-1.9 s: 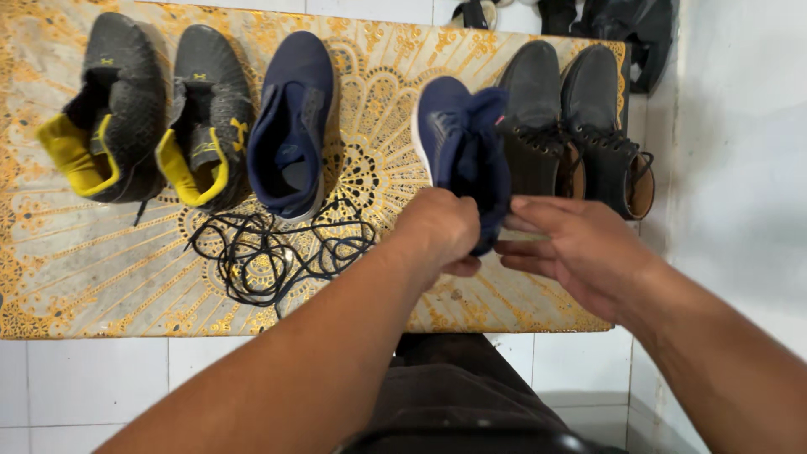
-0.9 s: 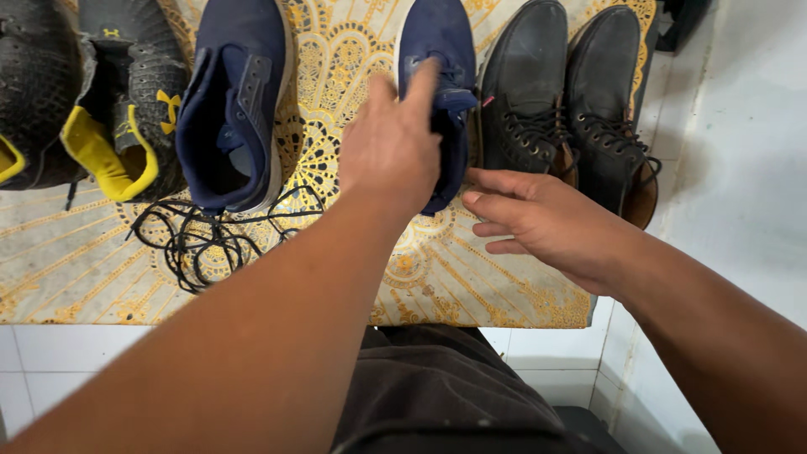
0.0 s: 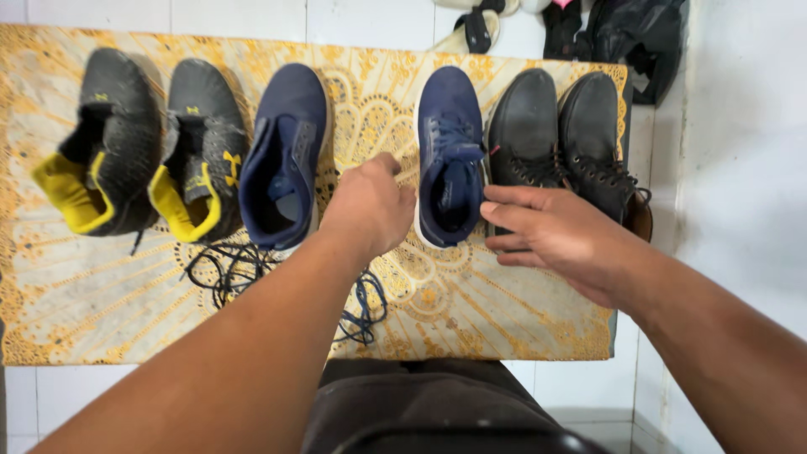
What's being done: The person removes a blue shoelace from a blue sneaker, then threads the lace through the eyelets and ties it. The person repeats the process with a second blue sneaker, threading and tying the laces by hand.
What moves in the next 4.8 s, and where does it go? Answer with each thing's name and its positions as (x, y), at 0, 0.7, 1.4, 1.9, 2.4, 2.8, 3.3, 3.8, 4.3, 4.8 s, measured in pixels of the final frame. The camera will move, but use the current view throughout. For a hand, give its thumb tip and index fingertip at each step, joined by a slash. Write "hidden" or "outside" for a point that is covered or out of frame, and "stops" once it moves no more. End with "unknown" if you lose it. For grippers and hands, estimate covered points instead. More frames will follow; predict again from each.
blue shoelace: (363, 306) (363, 306) (363, 306) (363, 306) (363, 306) (363, 306) (363, 292) (379, 311) (342, 394) (298, 416)
left hand: (406, 190)/(390, 172) (316, 273)/(302, 266) (317, 310)/(306, 318) (339, 323)/(342, 307) (339, 323)/(342, 291) (327, 283)/(294, 257) (352, 293)/(348, 275) (398, 316)/(394, 314) (369, 335)/(370, 330) (339, 350)/(324, 284)
right hand: (483, 203)/(486, 198) (447, 326)/(458, 306) (418, 359)/(430, 346) (408, 367)/(414, 359) (412, 357)/(421, 357) (413, 358)/(421, 357) (418, 349)/(427, 348) (398, 345)/(413, 286) (394, 350)/(402, 348) (431, 403)/(393, 360)

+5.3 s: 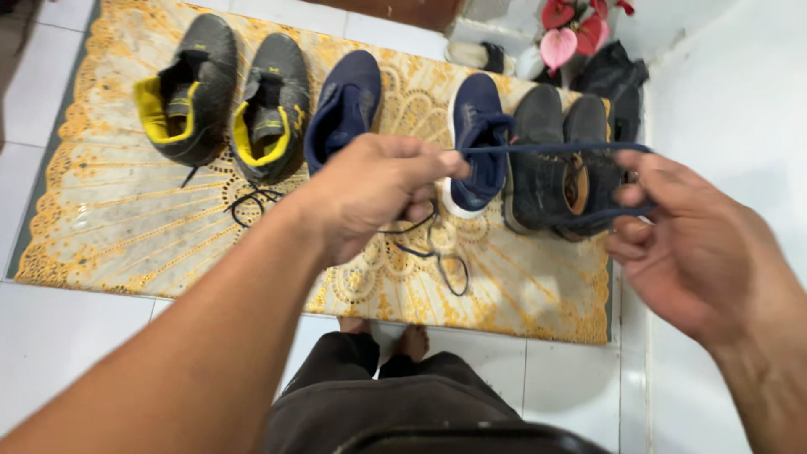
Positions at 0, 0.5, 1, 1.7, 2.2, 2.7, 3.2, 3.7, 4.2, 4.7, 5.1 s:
blue shoelace: (536, 149) (533, 167) (579, 289) (533, 252) (443, 220) (473, 223) (450, 224) (447, 229) (445, 231) (454, 242) (458, 259)
left hand: (456, 163)/(457, 179) (296, 172)/(297, 182) (470, 212)/(447, 236) (487, 169)/(501, 173) (301, 97)/(309, 114) (402, 222)/(394, 219) (411, 211)/(409, 197) (401, 220)/(407, 204) (424, 222)/(432, 188) (429, 238)/(433, 197) (425, 250)/(428, 202)
right hand: (650, 159)/(618, 164) (787, 151)/(758, 153) (792, 148)/(759, 214) (549, 239)/(553, 256) (512, 239)/(508, 259) (559, 159)/(494, 201) (520, 185)/(483, 207) (473, 219)/(468, 233) (461, 195)/(469, 168) (480, 195)/(467, 194) (498, 197)/(489, 204)

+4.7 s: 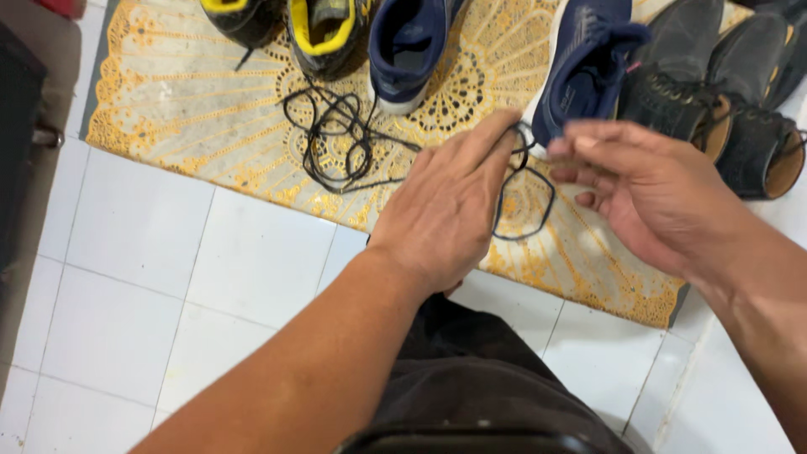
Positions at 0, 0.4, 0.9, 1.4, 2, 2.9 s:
blue shoelace: (527, 199) (527, 220) (529, 219) (698, 98) (586, 146) (567, 208)
left hand: (494, 188)/(515, 130) (483, 204)/(506, 136) (474, 218)/(505, 145) (635, 215)/(601, 128) (288, 158)/(289, 177) (674, 103)/(628, 120)
right hand: (587, 139)/(565, 133) (615, 149)/(596, 155) (650, 123)/(625, 121) outside outside (624, 156)/(582, 172)

